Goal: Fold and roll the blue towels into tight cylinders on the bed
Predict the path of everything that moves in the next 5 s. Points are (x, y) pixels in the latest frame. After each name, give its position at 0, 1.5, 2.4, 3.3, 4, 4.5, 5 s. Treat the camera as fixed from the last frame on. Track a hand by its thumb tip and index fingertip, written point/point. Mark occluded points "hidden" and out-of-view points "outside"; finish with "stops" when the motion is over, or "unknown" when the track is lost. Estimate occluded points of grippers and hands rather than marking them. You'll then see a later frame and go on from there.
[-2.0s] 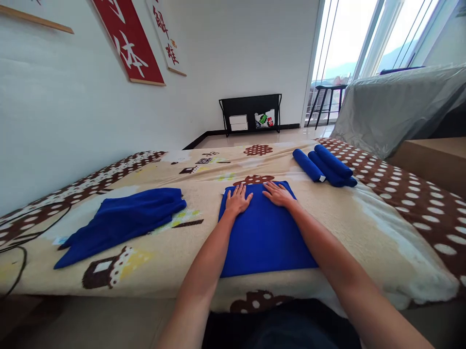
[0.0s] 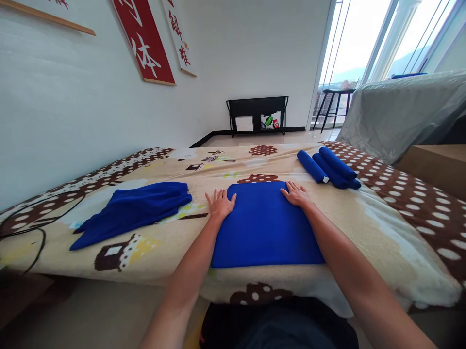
left hand: (235, 194)/(227, 189) (251, 191)/(251, 182) (255, 190)/(253, 182) (257, 206)/(255, 196) (263, 236)/(265, 219) (220, 273)/(231, 253) (209, 268)/(222, 260)
right hand: (282, 189)/(286, 183) (269, 189)/(268, 181) (263, 191)/(262, 183) (265, 205)/(268, 195) (269, 235)/(266, 219) (318, 267)/(308, 246) (328, 263)/(317, 256)

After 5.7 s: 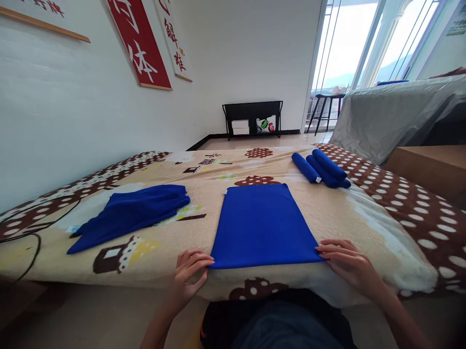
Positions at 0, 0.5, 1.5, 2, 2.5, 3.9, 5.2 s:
blue towel: (262, 225) (261, 222) (261, 221) (261, 221) (262, 222) (261, 216) (261, 215)
left hand: (206, 267)/(214, 265) (210, 256)/(212, 255) (253, 264)/(263, 252) (221, 269)/(228, 252) (212, 262)/(220, 252) (245, 256)/(252, 241) (256, 245)/(261, 232)
right hand: (328, 261)/(319, 258) (322, 249)/(317, 246) (282, 261)/(273, 251) (307, 264)/(298, 246) (316, 258)/(308, 245) (283, 248)/(276, 238) (270, 241)/(264, 230)

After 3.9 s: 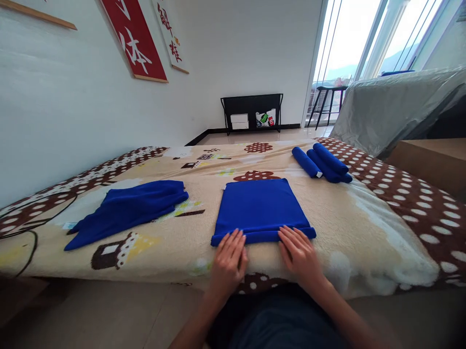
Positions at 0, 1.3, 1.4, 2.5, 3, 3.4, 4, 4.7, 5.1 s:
left hand: (244, 252)/(252, 237) (256, 241)/(260, 227) (238, 237)/(239, 225) (218, 241)/(221, 236) (226, 235)/(231, 230) (246, 229)/(247, 218) (242, 227)/(244, 216) (219, 244)/(223, 235) (218, 243)/(221, 238)
right hand: (283, 244)/(275, 234) (270, 237)/(264, 225) (286, 231)/(282, 221) (309, 233)/(306, 227) (302, 228)/(297, 225) (286, 224)/(283, 215) (284, 221)/(281, 212) (310, 236)/(303, 228) (313, 234)/(306, 231)

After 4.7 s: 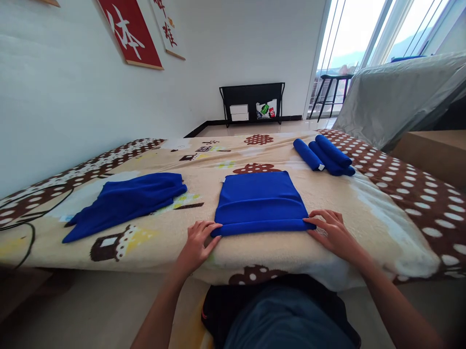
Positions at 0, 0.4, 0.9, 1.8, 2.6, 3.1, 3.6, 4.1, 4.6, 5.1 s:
left hand: (218, 237)/(221, 228) (216, 237)/(220, 231) (261, 233)/(266, 224) (219, 239)/(226, 230) (214, 238)/(216, 237) (250, 236)/(260, 225) (237, 238)/(247, 224) (242, 232)/(245, 221) (230, 229)/(232, 216) (215, 240)/(224, 227)
right hand: (310, 229)/(303, 221) (313, 227)/(306, 224) (275, 226)/(269, 222) (309, 232)/(299, 223) (314, 229)/(310, 228) (280, 237)/(268, 225) (288, 233)/(278, 223) (286, 230)/(283, 218) (296, 223)/(295, 209) (311, 231)/(302, 222)

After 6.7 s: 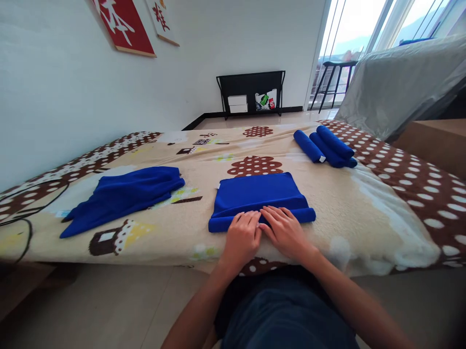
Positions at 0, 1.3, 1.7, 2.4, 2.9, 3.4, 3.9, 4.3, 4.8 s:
left hand: (255, 222)/(260, 212) (250, 218)/(252, 211) (229, 216)/(231, 213) (242, 215)/(243, 209) (232, 214)/(232, 208) (231, 214)/(231, 205) (256, 211)/(259, 203) (241, 211)/(242, 206) (230, 210)/(232, 201)
right hand: (264, 223)/(263, 211) (265, 219)/(265, 208) (282, 212)/(284, 206) (270, 213)/(273, 205) (277, 211)/(279, 204) (281, 207)/(282, 199) (265, 209)/(264, 202) (278, 205)/(279, 202) (287, 202)/(286, 195)

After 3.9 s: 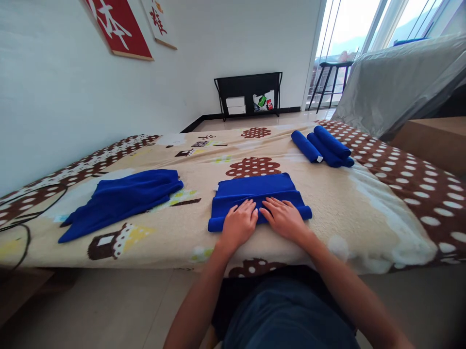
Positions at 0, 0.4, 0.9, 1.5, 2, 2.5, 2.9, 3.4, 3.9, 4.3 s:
blue towel: (257, 201) (256, 202) (257, 203) (257, 204) (257, 200) (257, 211) (256, 208) stops
left hand: (255, 212)/(258, 204) (240, 213)/(241, 207) (229, 212)/(231, 203) (213, 232)/(221, 223) (215, 221)/(221, 215) (209, 233)/(217, 229) (246, 230)/(257, 216) (255, 224)/(258, 212) (231, 220)/(234, 214) (237, 217)/(238, 209)
right hand: (264, 210)/(263, 203) (276, 206)/(278, 203) (286, 203)/(285, 195) (307, 218)/(298, 212) (301, 209)/(296, 203) (309, 221)/(301, 219) (275, 225)/(262, 217) (274, 219)/(267, 210) (287, 212)/(282, 206) (286, 206)/(284, 201)

